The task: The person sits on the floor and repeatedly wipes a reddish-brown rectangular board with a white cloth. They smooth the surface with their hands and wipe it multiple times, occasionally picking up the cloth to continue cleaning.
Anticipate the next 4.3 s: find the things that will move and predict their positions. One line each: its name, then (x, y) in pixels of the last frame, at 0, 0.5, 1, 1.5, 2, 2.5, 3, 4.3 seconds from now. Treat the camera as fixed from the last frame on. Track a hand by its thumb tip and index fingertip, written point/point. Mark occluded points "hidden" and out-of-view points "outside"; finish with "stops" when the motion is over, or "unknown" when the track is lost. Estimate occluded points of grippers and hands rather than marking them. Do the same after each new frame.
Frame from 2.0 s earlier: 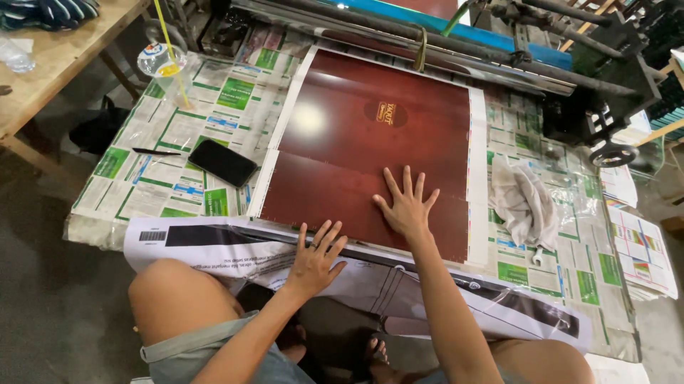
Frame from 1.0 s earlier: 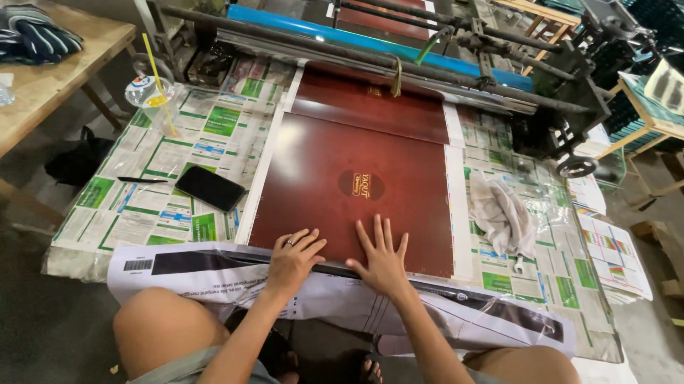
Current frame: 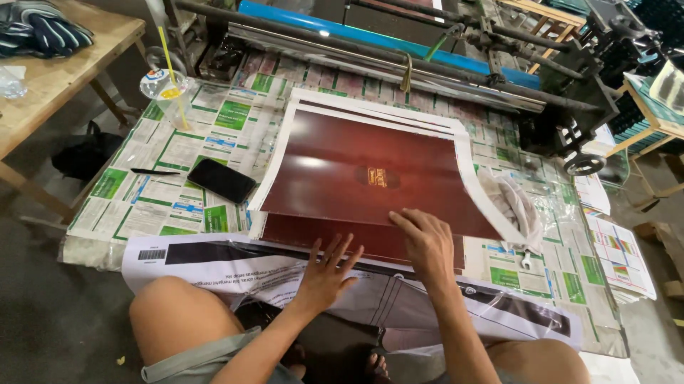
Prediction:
reddish-brown printed sheet: (376, 177) (375, 161) (378, 123) (384, 110) (387, 95) stops
reddish-brown printed sheet: (358, 237) (358, 237) (358, 237) (358, 237) (358, 237) (358, 237) (398, 178) (387, 125)
left hand: (358, 281)/(361, 247) (343, 284)/(354, 250) (343, 282)/(353, 249) (343, 285)/(354, 252) (351, 278)/(349, 248) (329, 255)/(329, 232) (343, 268)/(351, 252) (352, 278)/(348, 244)
right hand: (407, 231)/(394, 213) (366, 248)/(379, 219) (368, 197)/(382, 170) (372, 175)/(387, 151) (355, 258)/(368, 221) (372, 264)/(368, 232) (383, 242)/(380, 230) (371, 200)/(381, 173)

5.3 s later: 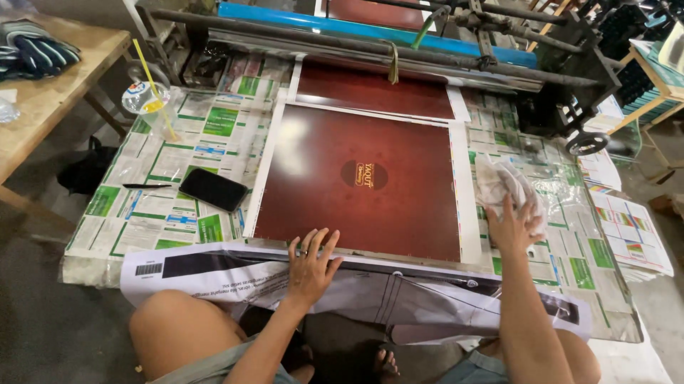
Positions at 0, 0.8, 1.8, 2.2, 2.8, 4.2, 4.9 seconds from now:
white cloth: (510, 194) (289, 155) (329, 152) (464, 194) (427, 196) (530, 242) (530, 242)
reddish-brown printed sheet: (362, 178) (362, 178) (362, 178) (362, 178) (362, 178) (369, 124) (376, 90)
left hand: (342, 258)/(337, 232) (343, 260)/(342, 236) (337, 260)/(337, 230) (336, 260)/(337, 227) (327, 247)/(329, 225) (344, 255)/(341, 230) (335, 243)/(333, 223)
right hand: (487, 208)/(507, 191) (289, 184)/(292, 169) (303, 183)/(319, 162) (432, 189)/(447, 178) (414, 222)/(418, 200) (370, 203)/(380, 176) (367, 185)/(381, 159)

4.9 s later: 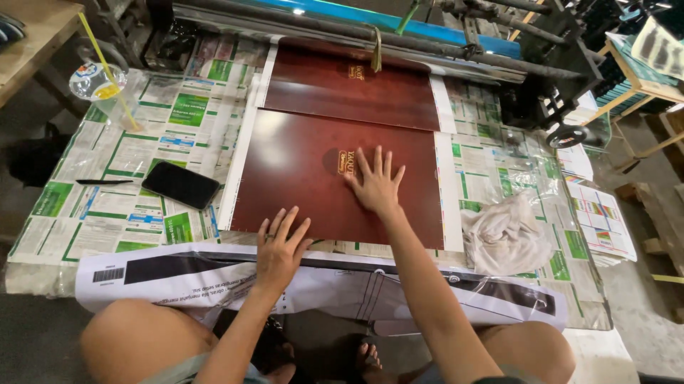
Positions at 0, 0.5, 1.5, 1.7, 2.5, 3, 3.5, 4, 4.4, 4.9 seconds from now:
reddish-brown printed sheet: (342, 171) (347, 162) (345, 107) (346, 97) (342, 76) (342, 76) hidden hidden hidden hidden
reddish-brown printed sheet: hidden (322, 230) (322, 230) (322, 230) (322, 230) (324, 186) (327, 161) (341, 116) (345, 92) (346, 75)
left hand: (310, 240)/(308, 219) (320, 248)/(321, 232) (327, 250)/(323, 224) (326, 248)/(323, 223) (321, 240)/(316, 219) (324, 247)/(325, 231) (331, 255)/(328, 228) stops
right hand: (345, 176)/(359, 148) (363, 217)/(360, 197) (350, 188)/(365, 159) (350, 178)/(365, 150) (341, 195)/(358, 160) (358, 224)/(355, 204) (343, 242)/(355, 210) (349, 196)/(363, 167) (349, 170)/(362, 140) (337, 237)/(349, 191)

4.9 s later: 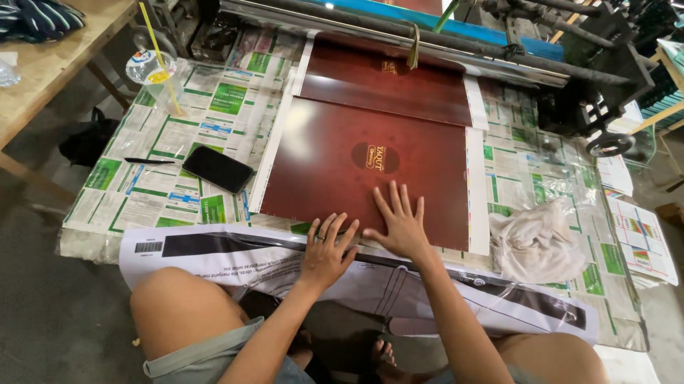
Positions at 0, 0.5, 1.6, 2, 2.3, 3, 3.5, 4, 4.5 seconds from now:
reddish-brown printed sheet: (373, 164) (382, 151) (385, 101) (387, 83) (389, 70) (389, 70) hidden hidden hidden
reddish-brown printed sheet: hidden (360, 207) (360, 207) (360, 207) (360, 207) (378, 163) (386, 147) (388, 118) (388, 97)
right hand: (363, 234)/(377, 190) (399, 208)/(395, 191) (370, 176)/(385, 147) (374, 155)/(390, 128) (367, 228)/(383, 190) (392, 226)/(386, 211) (392, 221)/(393, 203) (376, 205)/(393, 177) (379, 176)/(396, 149)

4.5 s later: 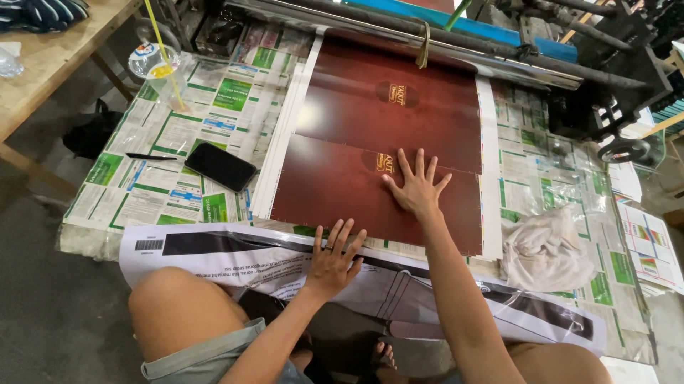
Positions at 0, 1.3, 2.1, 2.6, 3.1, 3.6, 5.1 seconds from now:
reddish-brown printed sheet: (395, 98) (401, 64) hidden hidden hidden hidden hidden
reddish-brown printed sheet: (376, 190) (388, 147) (392, 107) (393, 96) (396, 75) (396, 75) hidden
reddish-brown printed sheet: hidden (364, 220) (364, 220) (364, 220) (364, 220) (377, 167) (391, 93)
left hand: (361, 259)/(363, 232) (368, 266)/(372, 238) (367, 263)/(369, 236) (366, 263)/(368, 236) (365, 262)/(368, 234) (368, 272)/(371, 242) (359, 264)/(366, 236)
right hand: (383, 178)/(402, 150) (394, 224)/(399, 203) (382, 184)/(398, 156) (382, 172)/(400, 144) (371, 203)/(392, 165) (400, 220)/(392, 203) (384, 169)/(402, 142)

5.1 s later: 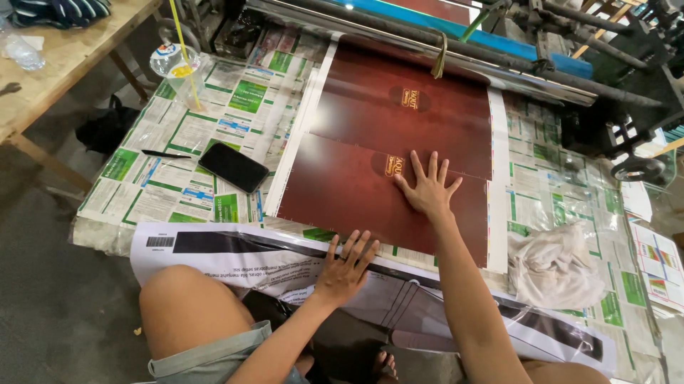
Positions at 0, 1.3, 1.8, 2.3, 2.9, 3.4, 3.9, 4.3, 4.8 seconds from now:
white cloth: (555, 267) (324, 131) (306, 121) (376, 174) (552, 275) (556, 286) stops
reddish-brown printed sheet: (408, 102) (412, 73) hidden hidden hidden hidden hidden hidden hidden
reddish-brown printed sheet: (387, 192) (387, 192) (387, 192) (387, 192) (387, 192) (402, 163) (413, 144) (412, 116) (419, 103)
left hand: (367, 271)/(375, 243) (346, 228)/(326, 189) (344, 234)/(324, 191) (347, 233)/(305, 187) (350, 236)/(334, 203) (337, 223)/(331, 212) (352, 243)/(356, 221) (351, 241)/(355, 220) (346, 237)/(355, 220)
right hand: (395, 177)/(415, 151) (307, 158)/(310, 134) (296, 147)/(311, 132) (352, 187)/(365, 176) (533, 258)/(563, 253) (411, 224)/(406, 205) (383, 225)/(402, 199) (385, 193)/(403, 167) (388, 171)/(407, 147)

